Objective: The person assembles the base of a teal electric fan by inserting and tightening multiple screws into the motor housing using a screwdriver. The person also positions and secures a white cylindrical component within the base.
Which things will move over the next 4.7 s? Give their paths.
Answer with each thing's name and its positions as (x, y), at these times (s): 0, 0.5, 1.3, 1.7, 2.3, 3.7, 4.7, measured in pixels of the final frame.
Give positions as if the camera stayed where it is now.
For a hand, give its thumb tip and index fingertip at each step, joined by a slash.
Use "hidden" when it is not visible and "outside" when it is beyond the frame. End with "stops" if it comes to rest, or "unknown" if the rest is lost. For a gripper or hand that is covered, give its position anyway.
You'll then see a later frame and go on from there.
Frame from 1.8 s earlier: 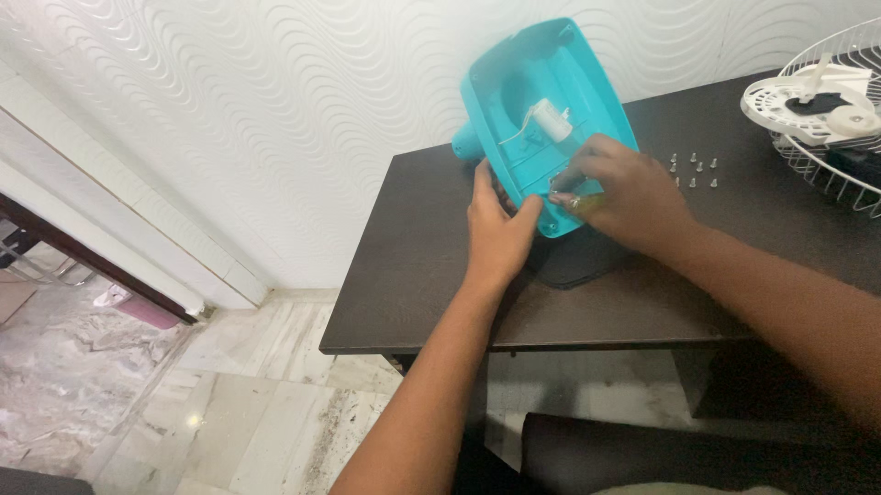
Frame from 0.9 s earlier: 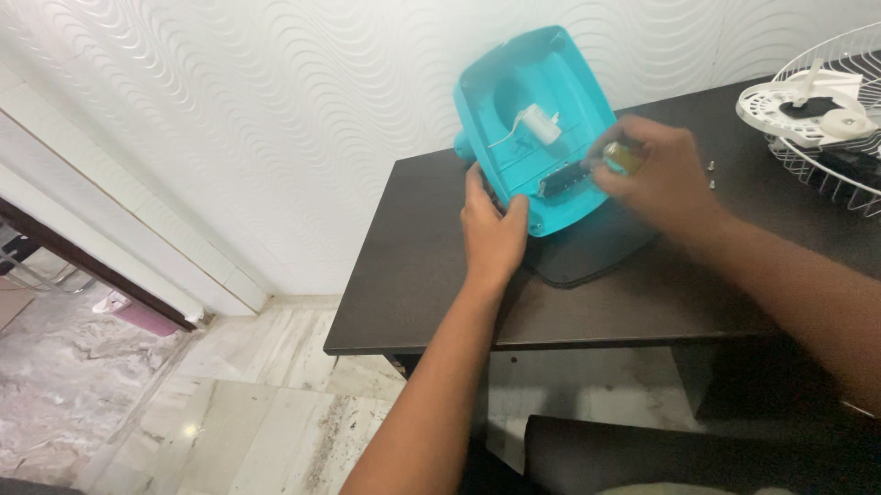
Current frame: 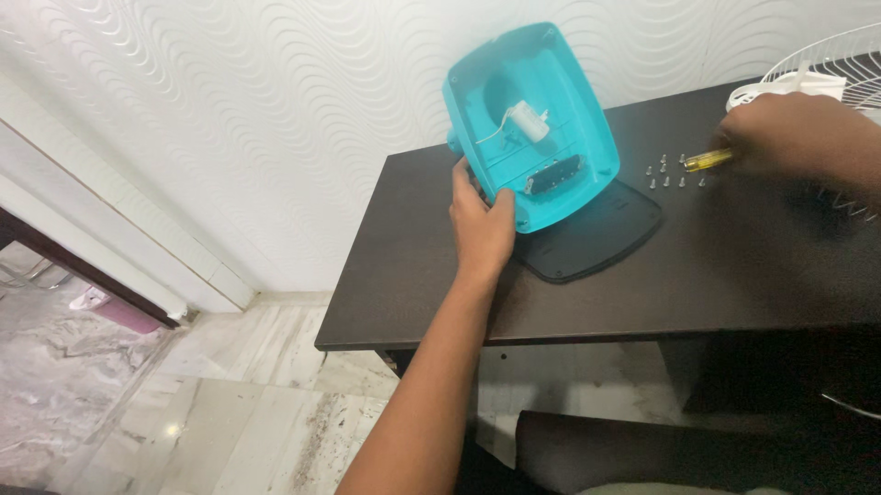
yellow-handled screwdriver: (716, 158) (726, 128) (577, 194) (590, 204) (586, 205) (611, 117) (581, 116)
black push-button switch block: (555, 175) (555, 175) (549, 185) (557, 200) (548, 205) (561, 199) (561, 199)
small silver screw: (714, 152) (713, 180) (713, 180) (713, 180) (713, 180) hidden hidden
left hand: (502, 192)/(472, 154) (500, 192)/(472, 155) (497, 190)/(481, 164) (495, 190)/(480, 169) (495, 182)/(429, 133) (552, 132)/(535, 117) (552, 134)/(544, 117)
right hand: (728, 171)/(733, 151) (731, 149)/(722, 127) (568, 203)/(564, 170) (572, 213)/(563, 183) (562, 216)/(557, 180) (594, 120)/(591, 111) (575, 122)/(590, 118)

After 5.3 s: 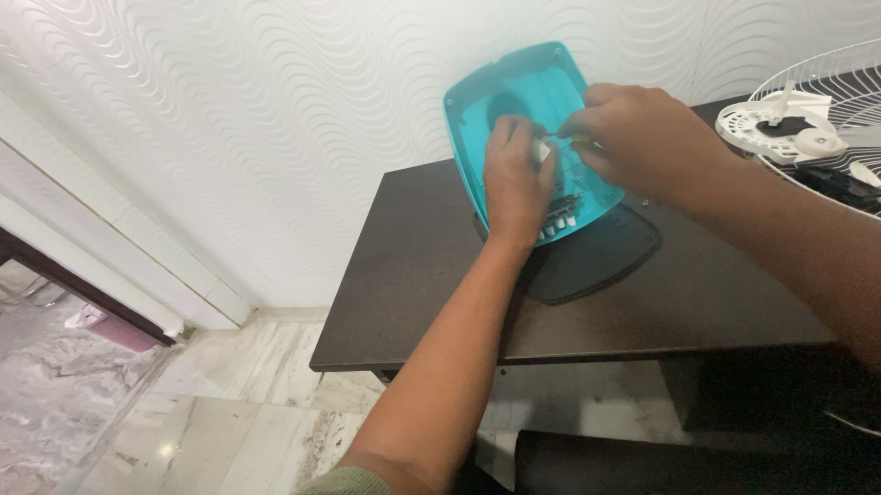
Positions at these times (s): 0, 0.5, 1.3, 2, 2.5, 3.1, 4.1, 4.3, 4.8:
right hand: (573, 148)/(572, 131) (577, 149)/(589, 137) (573, 146)/(573, 130) (566, 144)/(581, 118) (572, 142)/(572, 125) (572, 144)/(583, 121) (571, 145)/(586, 115) (576, 137)/(583, 125) (584, 142)/(578, 130)

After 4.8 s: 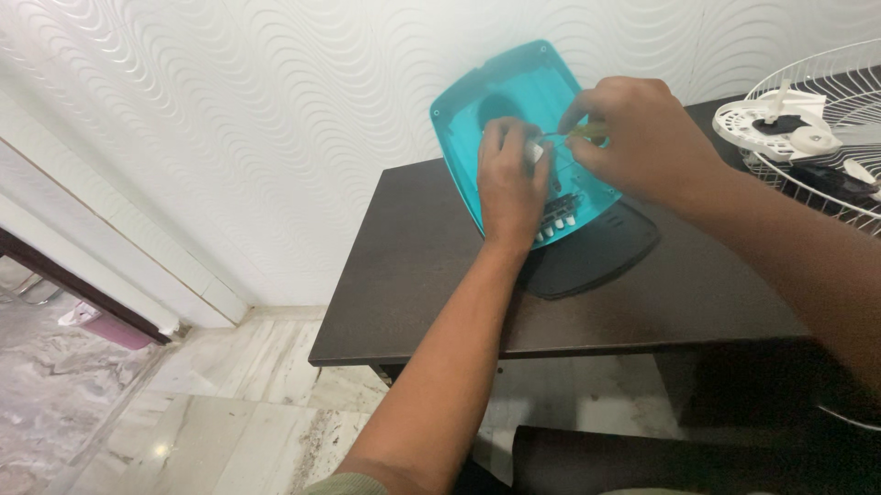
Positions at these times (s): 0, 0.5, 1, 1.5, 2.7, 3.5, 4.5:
yellow-handled screwdriver: (584, 132) (596, 135) (661, 115) (626, 151) (617, 153) (621, 156) (624, 157)
white cylindrical capacitor with wires: (534, 151) (541, 152) (554, 154) (580, 159) (583, 172) stops
left hand: (548, 149)/(536, 133) (553, 152)/(544, 133) (567, 154)/(557, 140) (592, 159)/(589, 141) (597, 173)/(589, 155) (597, 164)/(586, 162) (596, 163)/(586, 161)
right hand: (579, 143)/(572, 131) (585, 144)/(582, 129) (637, 111)/(622, 100) (603, 163)/(601, 152) (599, 171)/(599, 170) (603, 172)/(599, 168) (602, 174)/(609, 167)

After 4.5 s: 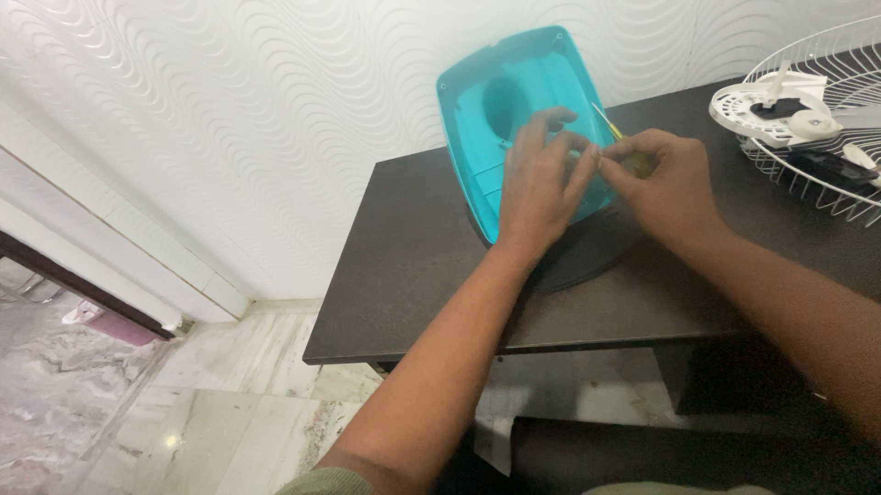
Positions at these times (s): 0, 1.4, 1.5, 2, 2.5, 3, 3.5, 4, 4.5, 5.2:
yellow-handled screwdriver: (624, 144) (621, 143) (620, 143) (615, 146) (621, 145) (626, 154) (609, 179) (683, 108) (739, 113) (732, 142)
white cylindrical capacitor with wires: (578, 161) (582, 162) (581, 162) (572, 160) (576, 161) (590, 184) (587, 215) (581, 233) stops
left hand: (595, 152)/(585, 150) (593, 162)/(580, 148) (593, 160)/(580, 147) (593, 156)/(588, 143) (592, 153)/(580, 144) (575, 146)/(565, 133) (563, 136)/(553, 121) (595, 158)/(591, 127) (672, 182)/(679, 149) (658, 173)/(674, 150)
right hand: (602, 162)/(609, 155) (596, 172)/(593, 148) (594, 171)/(589, 147) (598, 168)/(591, 159) (600, 162)/(595, 157) (604, 171)/(599, 156) (603, 196)/(595, 201) (662, 146)/(641, 128) (729, 135)/(712, 124) (717, 159)/(701, 149)

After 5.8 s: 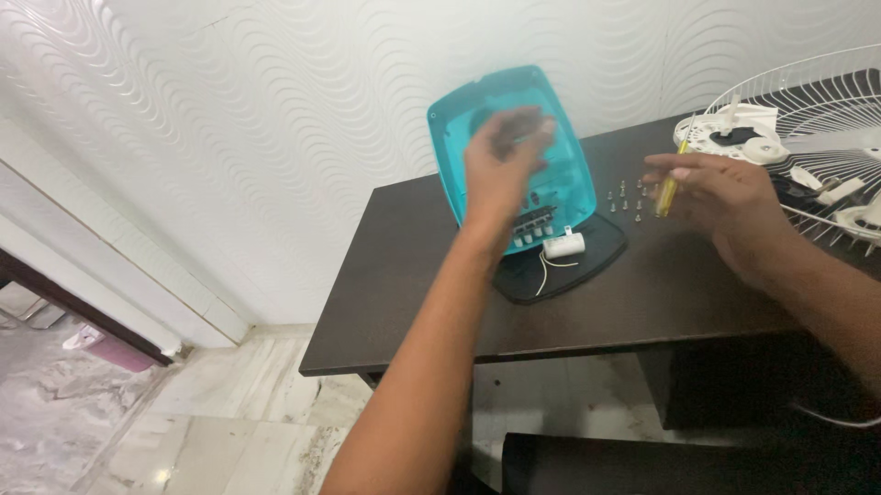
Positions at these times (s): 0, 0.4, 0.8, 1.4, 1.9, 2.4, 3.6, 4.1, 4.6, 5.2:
yellow-handled screwdriver: (673, 179) (630, 162) (566, 188) (531, 196) (541, 169) (534, 179) (555, 170) stops
left hand: (546, 130)/(537, 115) (355, 190)/(373, 175) (413, 183)/(424, 181) (473, 200)/(473, 191) (470, 199)/(474, 193) (483, 204)/(481, 200) (504, 227)/(470, 195) (508, 235)/(440, 176) (505, 229)/(446, 175) (514, 242)/(500, 197)
right hand: (679, 173)/(656, 164) (631, 157)/(611, 157) (556, 220)/(546, 205) (539, 244)/(530, 220) (543, 223)/(539, 197) (541, 232)/(538, 205) (549, 237)/(547, 194) (554, 225)/(555, 197) (556, 217)/(558, 196) (556, 218)/(561, 197)

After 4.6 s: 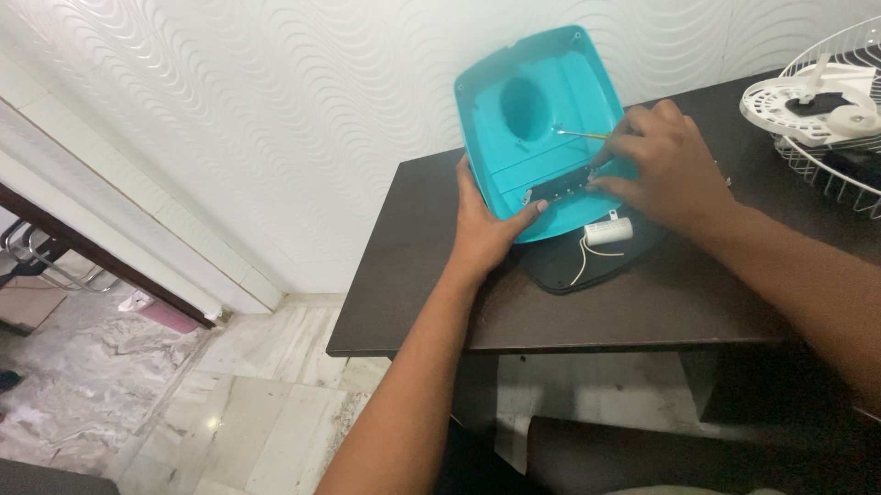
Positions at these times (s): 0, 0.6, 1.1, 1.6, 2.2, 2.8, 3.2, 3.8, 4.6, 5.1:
yellow-handled screwdriver: (602, 138) (604, 141) (602, 142) (601, 144) (602, 135) (755, 115) (705, 182) (708, 183) (599, 155) (639, 149)
small silver screw: hidden hidden hidden hidden hidden (691, 199) (688, 208) (685, 206) (566, 183) (595, 171)
left hand: (541, 205)/(478, 147) (550, 218)/(536, 170) (546, 210)/(532, 184) stops
right hand: (596, 191)/(600, 168) (596, 192)/(603, 169) (595, 191)/(601, 170) (593, 190)/(597, 170) (612, 177)/(597, 157) (735, 143)/(732, 138) (695, 212)/(705, 195) (692, 214)/(706, 200) (574, 188)/(572, 175) (608, 174)/(606, 163)

